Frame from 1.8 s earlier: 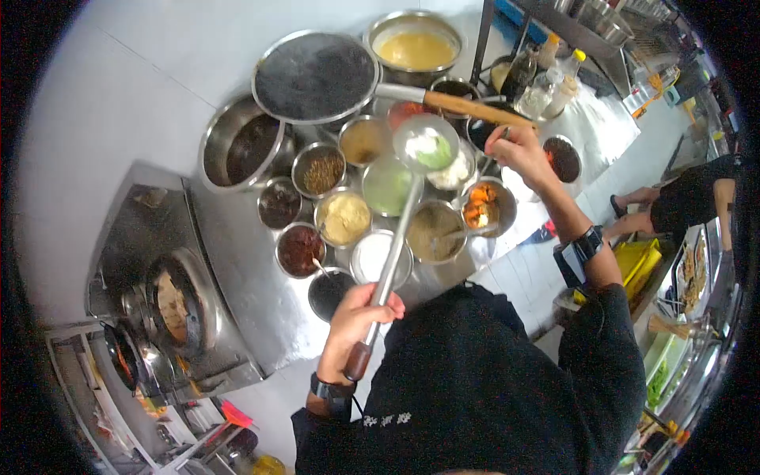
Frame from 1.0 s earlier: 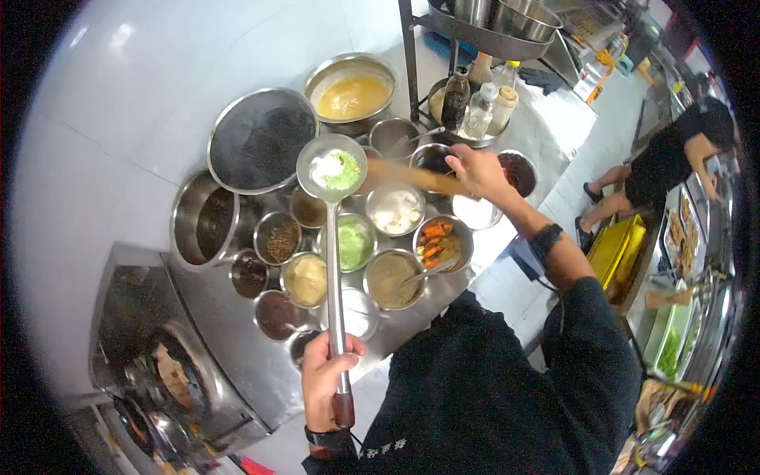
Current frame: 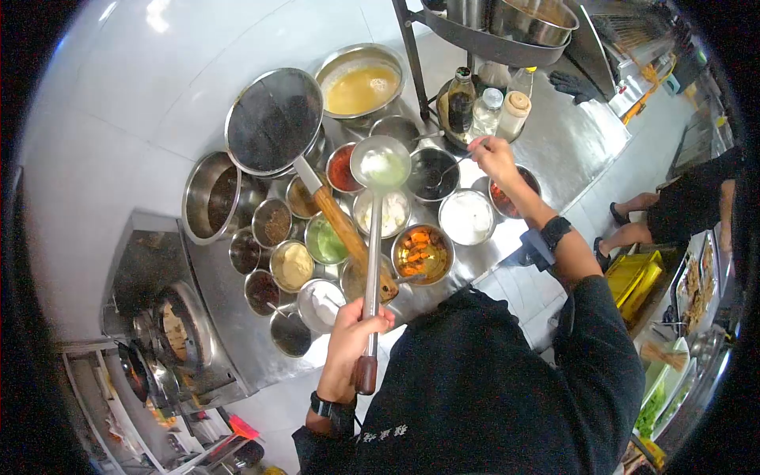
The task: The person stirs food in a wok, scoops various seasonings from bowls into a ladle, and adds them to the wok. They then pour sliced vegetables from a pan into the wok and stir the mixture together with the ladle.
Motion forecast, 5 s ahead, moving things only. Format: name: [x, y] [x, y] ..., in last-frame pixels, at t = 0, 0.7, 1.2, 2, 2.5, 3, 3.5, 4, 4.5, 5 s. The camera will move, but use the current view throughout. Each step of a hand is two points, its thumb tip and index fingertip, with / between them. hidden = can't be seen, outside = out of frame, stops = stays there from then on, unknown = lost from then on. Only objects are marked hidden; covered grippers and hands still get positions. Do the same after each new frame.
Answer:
long steel ladle: [375, 237] [395, 243] [374, 253] [374, 251] [360, 240] [342, 223] [343, 211] [352, 201] [346, 216] [346, 219]
small metal spoon: [455, 165] [428, 149] [440, 163] [454, 160] [448, 165] stops
small metal spoon: hidden [418, 139] [418, 139] [418, 139] [418, 139] [401, 137] [416, 120] [376, 105] [378, 131] [403, 113]
left hand: [384, 323]/[385, 316] [396, 313]/[400, 311] [380, 325]/[382, 321] [386, 326]/[385, 319] [370, 327]/[371, 320] [359, 315]/[360, 311] [358, 290]/[359, 285] [365, 259]/[369, 256] [362, 271]/[366, 268] [359, 280]/[361, 275]
right hand: [476, 148]/[472, 149] [456, 149]/[449, 143] [463, 173]/[456, 170] [478, 136]/[475, 137] [466, 146]/[471, 136] [415, 126]/[413, 128] [438, 110]/[432, 109] [413, 113]/[405, 105] [408, 141]/[397, 136] [442, 101]/[436, 100]

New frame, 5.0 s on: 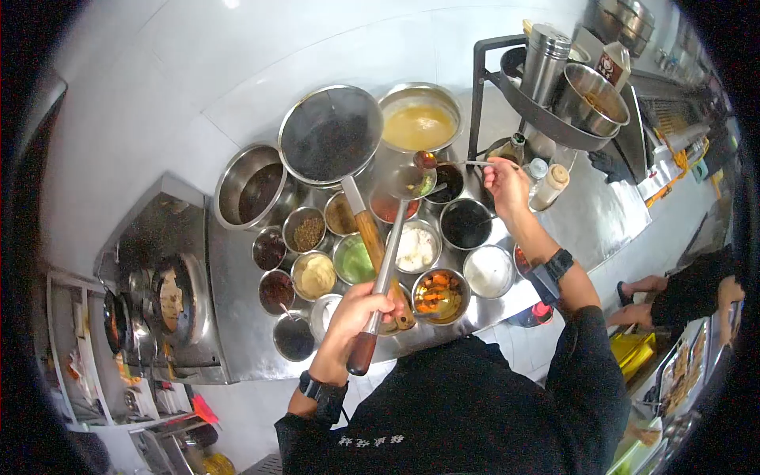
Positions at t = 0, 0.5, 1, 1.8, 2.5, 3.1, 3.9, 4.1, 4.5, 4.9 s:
long steel ladle: [392, 247] [394, 243] [413, 236] [451, 261] [454, 294] [468, 289] [464, 265] [457, 255] [452, 246] [382, 272]
small metal spoon: [457, 163] [459, 182] [438, 187] stops
seasoning shaker bottle with beige cap: [550, 188] [550, 188] [550, 188] [547, 178] [569, 196] [580, 201] [568, 181] [558, 180] [548, 184] [547, 185]
left hand: [390, 304]/[392, 301] [385, 308]/[386, 306] [392, 313]/[395, 310] [429, 339]/[431, 333] [435, 355]/[437, 353] [445, 350]/[447, 347] [437, 344]/[438, 339] [439, 340]/[438, 335] [442, 337]/[436, 332] [383, 387]/[378, 375]
right hand: [496, 162]/[491, 159] [488, 175]/[483, 174] [526, 193]/[530, 184] [548, 194]/[564, 164] [533, 215]/[520, 191] [545, 214]/[537, 195] [565, 185]/[583, 167] [554, 183]/[573, 168] [543, 192]/[561, 173] [579, 203]/[588, 191]

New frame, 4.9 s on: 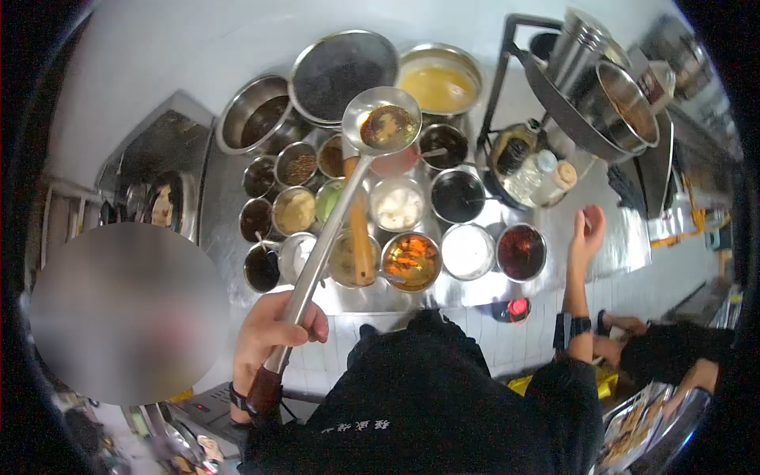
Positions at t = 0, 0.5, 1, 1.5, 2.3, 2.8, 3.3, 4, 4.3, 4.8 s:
long steel ladle: [335, 221] [188, 316] [173, 371] [134, 359] [157, 294] [165, 279] [201, 280] [323, 258] [321, 252] [317, 253]
small metal spoon: [261, 242] hidden hidden hidden [285, 211] [248, 230] [405, 286] [425, 279] [423, 272] [438, 274]
left hand: [302, 339]/[305, 325] [203, 376]/[209, 369] [190, 388]/[191, 384] [148, 382]/[150, 378] [148, 333]/[154, 333] [154, 322]/[163, 318] [175, 330]/[182, 327] [261, 332]/[266, 323] [262, 328]/[272, 319] [262, 322]/[269, 314]
right hand: [581, 214]/[594, 206] [328, 305]/[325, 295] [196, 380]/[197, 378] [157, 361]/[159, 358] [278, 215]/[287, 211] [234, 237]/[235, 235] [385, 312]/[383, 307] [439, 292]/[439, 286] [439, 284]/[436, 279] [460, 294]/[457, 288]

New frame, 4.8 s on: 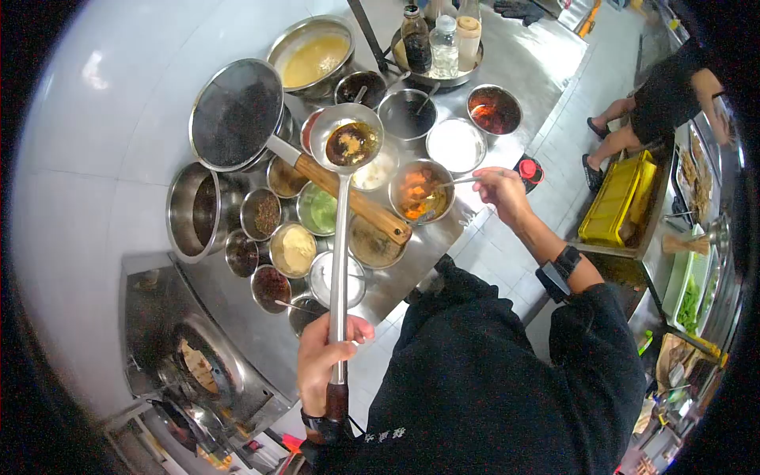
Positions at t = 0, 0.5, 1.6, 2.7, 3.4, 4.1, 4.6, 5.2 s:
long steel ladle: [341, 240] [360, 253] [342, 228] [340, 232] [337, 258] [278, 406] [283, 434] [249, 450]
small metal spoon: [451, 183] [418, 156] [441, 189] [446, 184] [385, 153] [243, 336] [256, 319] [248, 327]
left hand: [352, 350]/[352, 338] [361, 353]/[374, 336] [348, 348]/[349, 335] [349, 345]/[349, 335] [354, 366]/[358, 351] [328, 450]/[324, 442] [322, 468]/[322, 461] outside/[289, 474]
right hand: [484, 175]/[476, 174] [460, 178]/[445, 167] [459, 178]/[454, 179] [467, 174]/[461, 174] [438, 166]/[418, 160] [265, 327]/[253, 336] [270, 309]/[266, 309] [215, 312]/[211, 299]

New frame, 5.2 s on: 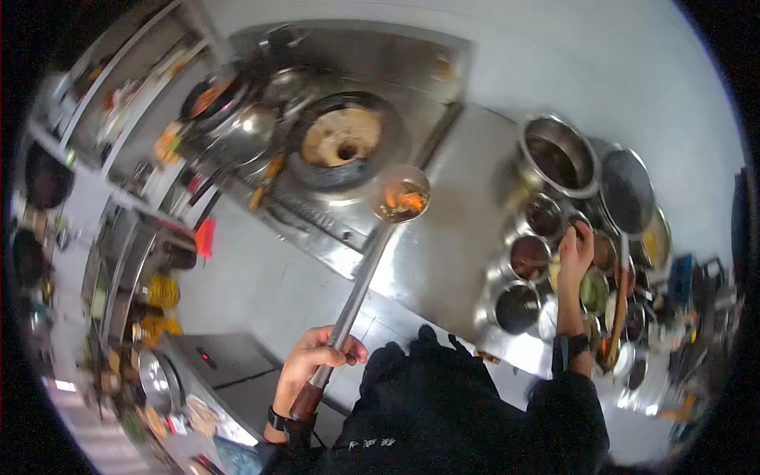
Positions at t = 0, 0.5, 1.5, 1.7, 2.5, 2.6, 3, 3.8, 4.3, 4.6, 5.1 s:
long steel ladle: [366, 273] [206, 268] [188, 110] [215, 105] [204, 108] [205, 108] [186, 113] [210, 101] [186, 118] [181, 124] hidden
left hand: [338, 360]/[345, 352] [204, 314]/[209, 303] [143, 203]/[145, 201] [145, 193]/[147, 191] [153, 161]/[156, 158] [155, 156]/[157, 153] [164, 143]/[168, 139] [160, 147]/[164, 144] [166, 168]/[170, 167] [170, 173]/[174, 173] [185, 201]/[184, 201]
right hand: [570, 229]/[574, 222] [225, 301]/[227, 302] [168, 125]/[170, 125] [200, 122]/[204, 119] [184, 123]/[187, 123] [186, 121]/[187, 124] [171, 115]/[168, 118] [187, 121]/[194, 112] [162, 140]/[167, 134] [158, 143]/[164, 143] [158, 283]/[159, 284]

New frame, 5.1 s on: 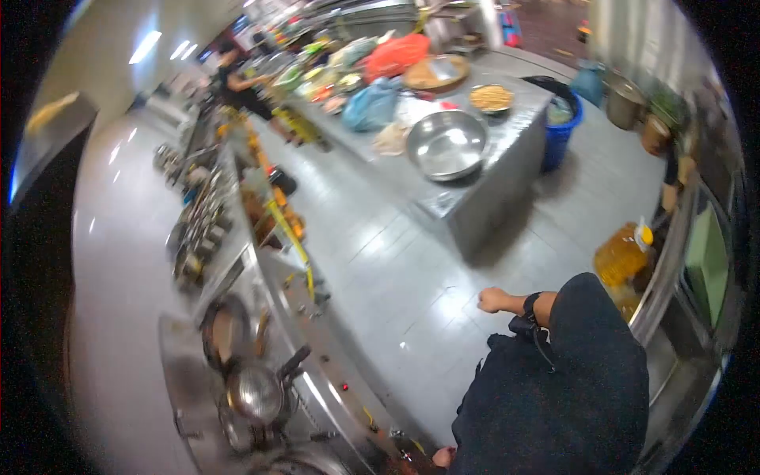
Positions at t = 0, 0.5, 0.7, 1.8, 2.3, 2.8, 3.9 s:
left hand: [449, 442]/[451, 442] [419, 387]/[419, 387] [426, 376]/[427, 376] [443, 418]/[445, 417] [454, 423]/[454, 423] [431, 398]/[431, 396] [517, 232]/[514, 236]
right hand: [481, 306]/[487, 306] [555, 314]/[555, 321] [548, 310]/[548, 316] [539, 305]/[541, 310] [541, 302]/[543, 306] [563, 322]/[563, 327] [617, 253]/[616, 257]

